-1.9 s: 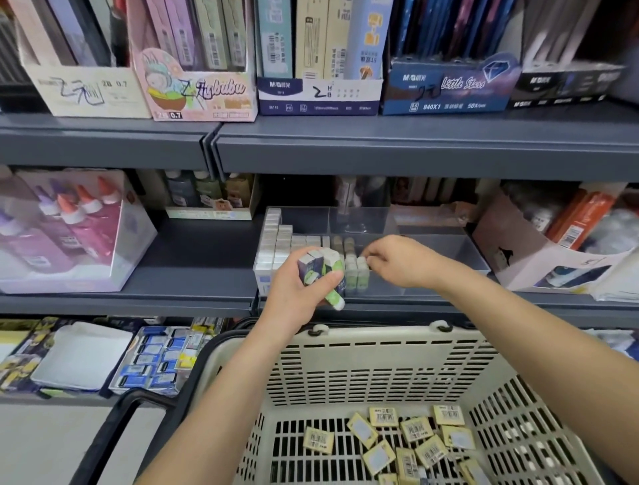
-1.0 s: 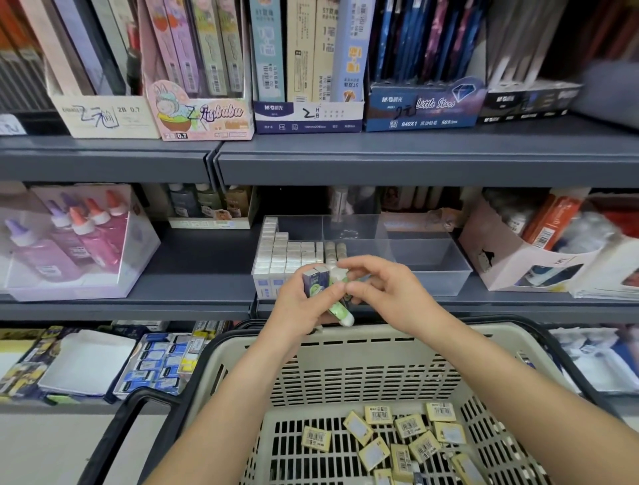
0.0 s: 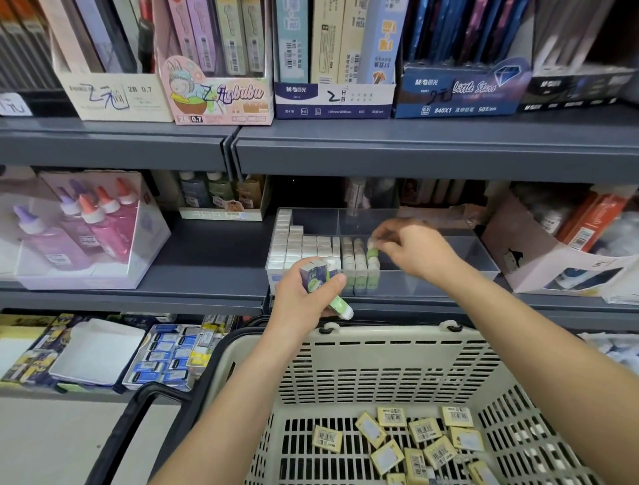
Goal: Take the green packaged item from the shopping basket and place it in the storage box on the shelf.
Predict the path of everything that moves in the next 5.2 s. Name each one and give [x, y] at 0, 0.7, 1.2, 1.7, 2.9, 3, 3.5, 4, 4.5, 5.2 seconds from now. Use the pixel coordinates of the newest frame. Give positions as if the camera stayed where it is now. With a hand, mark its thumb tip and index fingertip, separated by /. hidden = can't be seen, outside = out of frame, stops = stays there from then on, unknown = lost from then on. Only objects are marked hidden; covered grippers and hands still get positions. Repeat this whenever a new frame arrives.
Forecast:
bunch of green and navy erasers: [319, 275] [329, 267] [335, 268] [323, 271] [340, 278] [339, 275] [325, 274] [322, 274] [323, 275] [337, 274]
green and navy eraser: [340, 307] [356, 294] [382, 234] [379, 236] hidden hidden hidden hidden hidden hidden
green and navy eraser: hidden hidden [351, 269] [338, 274] [362, 283] [366, 279] [374, 223] [370, 246] [370, 246] hidden
left hand: [343, 277]/[331, 265] [357, 265]/[344, 260] [345, 267]/[341, 262] [336, 271]/[330, 267] [358, 278]/[354, 273] [351, 272]/[346, 273] [336, 270]/[340, 268] [334, 270]/[337, 267] [334, 271]/[338, 267] [351, 273]/[354, 268]
right hand: [373, 240]/[370, 241] [356, 295]/[364, 300] [394, 224]/[393, 219] [383, 222]/[374, 223] [354, 267]/[352, 267] [366, 254]/[366, 255] [377, 215]/[375, 213] [381, 245]/[379, 250] [375, 255]/[378, 271] [373, 276]/[378, 261]

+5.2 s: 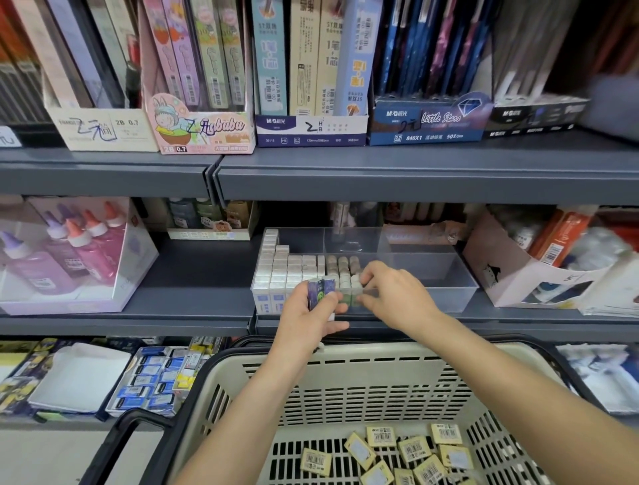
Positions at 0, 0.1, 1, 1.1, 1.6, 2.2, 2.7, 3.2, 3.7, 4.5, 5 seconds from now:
bunch of green and navy erasers: [321, 293] [325, 291] [338, 288] [339, 288] hidden hidden hidden hidden hidden hidden hidden
green and navy eraser: hidden hidden [378, 284] [375, 286] [377, 291] [368, 294] stops
green and navy eraser: hidden hidden hidden hidden [342, 302] [315, 301] [360, 292] [369, 291] [371, 274] hidden hidden
left hand: [334, 291]/[337, 287] [340, 291]/[340, 286] [359, 284]/[360, 281] [363, 286]/[363, 281] [362, 303]/[348, 312] [333, 300]/[333, 297] [364, 299]/[371, 288] [373, 293]/[374, 282] [321, 302]/[325, 294] [328, 373]/[335, 370] outside/[292, 462]
right hand: [357, 294]/[362, 279] [360, 295]/[362, 282] [372, 293]/[373, 278] [369, 295]/[369, 282] [380, 277]/[378, 273] [370, 285]/[366, 282] [369, 286]/[357, 280] [375, 301]/[364, 282] [372, 269]/[365, 268] [386, 341]/[376, 334] outside

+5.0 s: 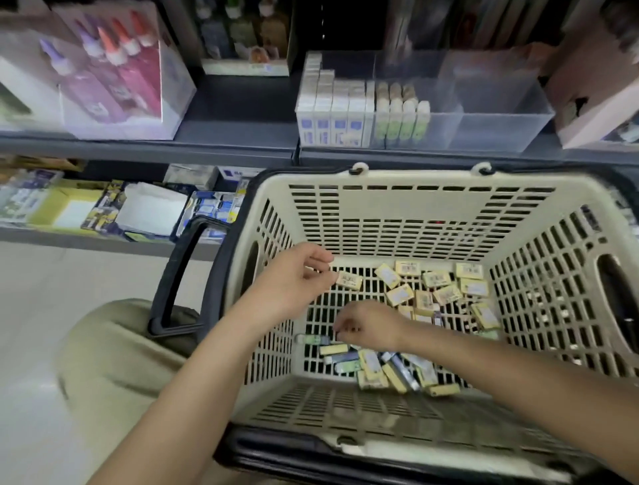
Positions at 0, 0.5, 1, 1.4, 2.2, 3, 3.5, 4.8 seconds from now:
handful of green and navy erasers: hidden hidden hidden [340, 295] [336, 288] [343, 294] [345, 294] [372, 296]
left hand: [336, 271]/[335, 255] [324, 290]/[322, 277] [335, 294]/[335, 285] [334, 296]/[335, 289] [352, 271]/[350, 277] [361, 291]/[356, 287] [364, 296]/[357, 285] [392, 301]/[391, 291]
right hand: [336, 337]/[332, 330] [339, 332]/[346, 319] [370, 314]/[373, 318] [355, 312]/[358, 304] [351, 355]/[357, 341] [386, 350]/[377, 317] [381, 342]/[376, 327] [392, 303]/[390, 304]

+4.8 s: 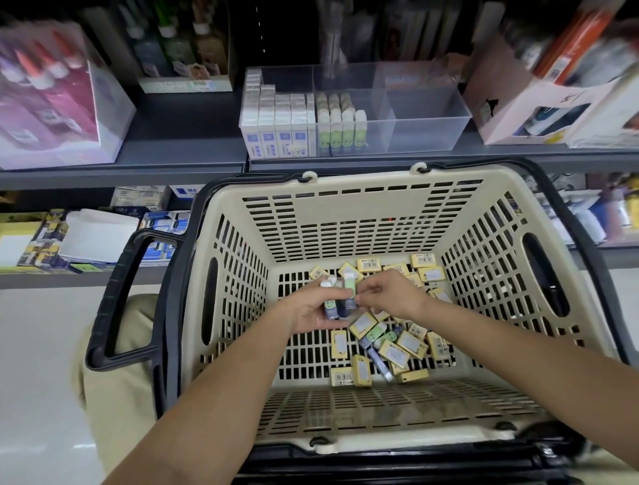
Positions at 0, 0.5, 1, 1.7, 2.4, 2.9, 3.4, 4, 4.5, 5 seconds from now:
handful of green and navy erasers: [335, 297] [327, 301] [329, 301] [323, 301] [336, 261] [329, 129] [309, 124] [310, 126] [310, 127] [305, 125]
green and navy eraser: hidden hidden [376, 334] [355, 322] [377, 260] [383, 138] [360, 106] [360, 109] hidden hidden
green and navy eraser: hidden hidden hidden hidden hidden hidden hidden [324, 127] [334, 127] [358, 99]
left hand: [354, 299]/[353, 290] [340, 304]/[339, 293] [346, 302]/[341, 293] [337, 306]/[336, 292] [358, 265]/[352, 249] [353, 139]/[335, 116] [333, 133]/[319, 110] [334, 134]/[319, 115] [335, 131]/[322, 117] [322, 136]/[317, 114]
right hand: [355, 301]/[353, 302] [387, 328]/[374, 319] [390, 339]/[366, 311] [368, 328]/[351, 311] [375, 263]/[368, 251] [382, 139]/[381, 129] [360, 98]/[356, 101] [366, 91]/[362, 98] [327, 114]/[330, 104] [363, 76]/[362, 70]

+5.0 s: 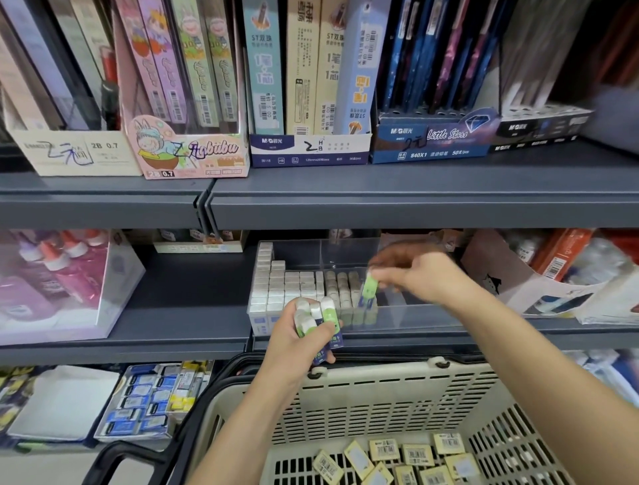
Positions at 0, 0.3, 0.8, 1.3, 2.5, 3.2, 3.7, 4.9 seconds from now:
green and navy eraser: [330, 318] [332, 318] [335, 319] [373, 261] hidden hidden hidden hidden
green and navy eraser: hidden hidden hidden hidden [332, 314] [390, 292] [382, 312] [385, 313]
right hand: [373, 268]/[371, 264] [367, 268]/[363, 267] [367, 267]/[359, 272] [385, 247]/[378, 244] [342, 291]/[337, 293] [386, 288]/[388, 287] [387, 309]/[375, 297] [381, 284]/[389, 284]

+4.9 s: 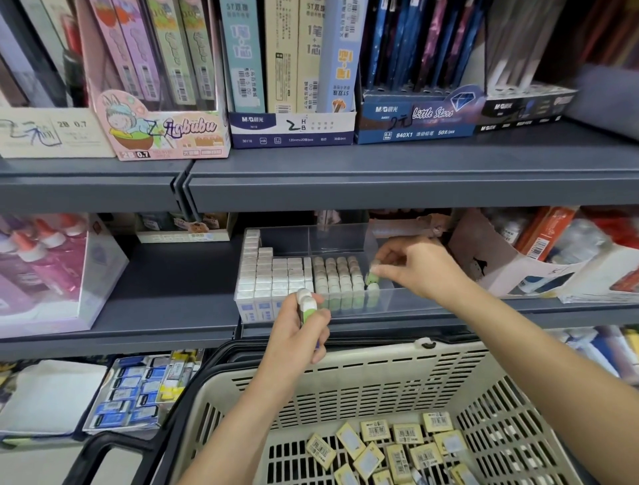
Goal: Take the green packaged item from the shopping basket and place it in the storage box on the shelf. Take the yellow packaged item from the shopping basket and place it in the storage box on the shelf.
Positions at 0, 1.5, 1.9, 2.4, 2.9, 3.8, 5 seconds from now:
green and navy eraser: hidden [324, 300] [323, 302] [323, 305] [331, 306] [367, 266] hidden
left hand: [326, 313]/[324, 302] [329, 310]/[333, 293] [330, 313]/[334, 297] [329, 313]/[334, 297] [334, 316]/[334, 299] [333, 321]/[340, 313] [362, 466]/[364, 460]
right hand: [369, 269]/[377, 267] [378, 242]/[375, 239] [378, 242]/[375, 240] [368, 264]/[364, 263] [349, 278]/[343, 275] [369, 256]/[364, 258] outside/[414, 484]

